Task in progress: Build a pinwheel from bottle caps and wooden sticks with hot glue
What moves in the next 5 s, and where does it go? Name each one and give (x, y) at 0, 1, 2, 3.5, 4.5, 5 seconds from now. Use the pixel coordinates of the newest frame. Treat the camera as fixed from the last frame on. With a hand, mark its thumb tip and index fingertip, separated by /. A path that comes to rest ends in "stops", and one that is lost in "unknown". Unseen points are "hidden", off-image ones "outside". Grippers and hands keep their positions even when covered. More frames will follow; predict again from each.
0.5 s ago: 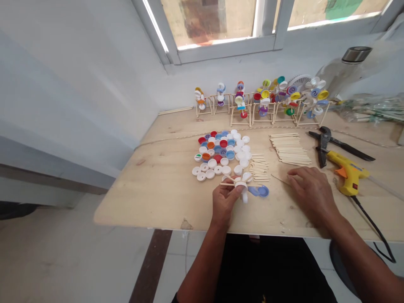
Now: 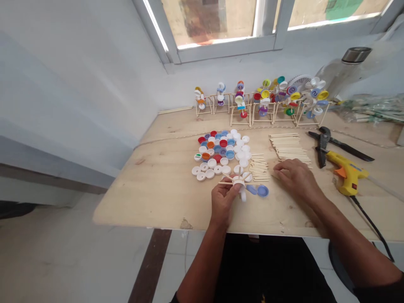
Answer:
right hand: (279, 171)/(276, 172) (267, 177)/(268, 181) (282, 179)/(284, 182) (275, 158)/(274, 162) unknown

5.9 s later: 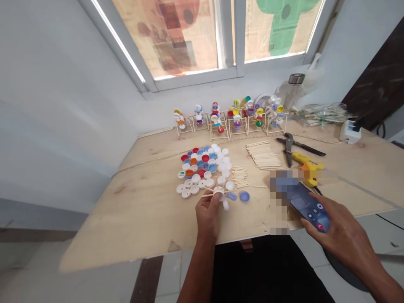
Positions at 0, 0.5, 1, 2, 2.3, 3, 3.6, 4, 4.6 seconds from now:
right hand: (307, 219)/(312, 196) (295, 212)/(304, 197) (330, 226)/(328, 206) (262, 213)/(254, 197) (247, 203)/(244, 190) (248, 201)/(245, 193) (250, 199)/(246, 192) (247, 201)/(245, 192) (261, 188)/(258, 184)

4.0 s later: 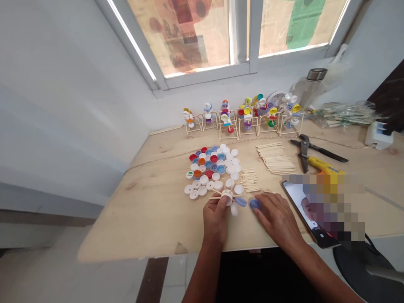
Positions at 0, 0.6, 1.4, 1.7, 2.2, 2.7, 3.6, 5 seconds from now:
bottle-cap pinwheel with wooden spokes: (227, 197) (226, 194) (231, 189) (227, 190) (226, 194) (219, 194) (220, 195) (227, 196)
left hand: (225, 196)/(225, 195) (226, 192)/(226, 193) (231, 186)/(230, 188) (226, 188)/(226, 189) (225, 192)/(226, 194) (219, 193)/(219, 194) (219, 193)/(219, 195) (226, 193)/(226, 195)
right hand: (257, 208)/(255, 199) (273, 195)/(269, 191) (256, 195)/(257, 198) (257, 199)/(258, 202) (258, 200)/(255, 199) (262, 195)/(262, 198) (259, 192)/(260, 196) (264, 200)/(258, 191)

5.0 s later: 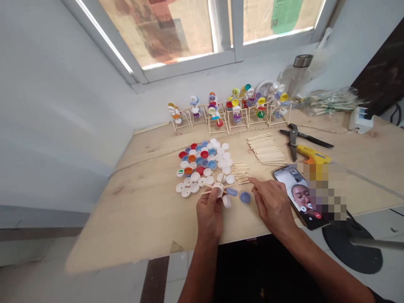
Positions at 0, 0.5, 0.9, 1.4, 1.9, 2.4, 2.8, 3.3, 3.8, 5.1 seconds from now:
bottle-cap pinwheel with wooden spokes: (218, 190) (220, 190) (222, 189) (225, 185) (226, 185) (226, 183) (227, 184) (227, 187) (227, 190) (225, 198)
left hand: (217, 188)/(218, 190) (218, 188)/(220, 190) (222, 187)/(223, 189) (224, 184)/(225, 185) (225, 183)/(224, 185) (225, 182)/(224, 185) (226, 183)/(225, 182) (227, 187)/(225, 183) (227, 189)/(226, 187) (223, 199)/(223, 191)
right hand: (255, 191)/(249, 182) (255, 202)/(250, 188) (254, 200)/(250, 186) (253, 195)/(250, 181) (249, 193)/(245, 181) (246, 192)/(245, 180) (245, 191)/(244, 178) (244, 194)/(243, 180) (244, 195)/(243, 180) (241, 207)/(240, 189)

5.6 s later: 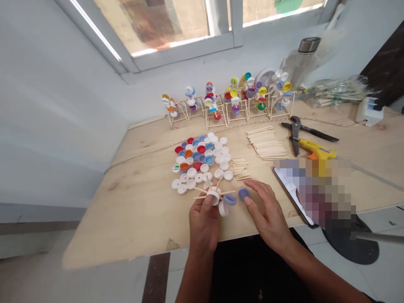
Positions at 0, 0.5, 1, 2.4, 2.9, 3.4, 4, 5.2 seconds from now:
bottle-cap pinwheel with wooden spokes: (213, 196) (213, 194) (214, 194) (218, 197) (218, 198) (216, 197) (211, 187) (217, 160)
left hand: (210, 195)/(214, 191) (209, 193)/(213, 191) (211, 193)/(214, 190) (216, 198)/(218, 194) (216, 199)/(219, 197) (214, 197)/(217, 194) (207, 184)/(215, 182) (213, 158)/(220, 157)
right hand: (247, 200)/(245, 184) (242, 206)/(239, 187) (244, 199)/(240, 185) (245, 197)/(240, 186) (244, 198)/(239, 185) (245, 199)/(240, 185) (250, 181)/(247, 165) (249, 160)/(249, 151)

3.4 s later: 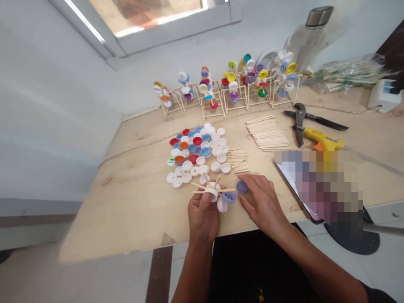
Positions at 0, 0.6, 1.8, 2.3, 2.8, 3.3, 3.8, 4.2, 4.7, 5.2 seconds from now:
bottle-cap pinwheel with wooden spokes: (211, 192) (205, 181) (212, 151) (213, 154) (214, 151) (219, 148) (223, 144) (227, 149) stops
left hand: (208, 192)/(213, 188) (201, 178)/(210, 176) (207, 149)/(215, 147) (208, 151)/(217, 149) (212, 150)/(220, 150) (216, 144)/(221, 145) (220, 141)/(225, 141) (222, 147)/(226, 149) stops
right hand: (243, 194)/(238, 179) (249, 174)/(246, 157) (248, 152)/(248, 142) (250, 152)/(249, 142) (249, 148)/(249, 139) (249, 142)/(247, 135) (248, 140)/(247, 133) (251, 141)/(247, 135) (258, 142)/(252, 136) (260, 142)/(252, 136)

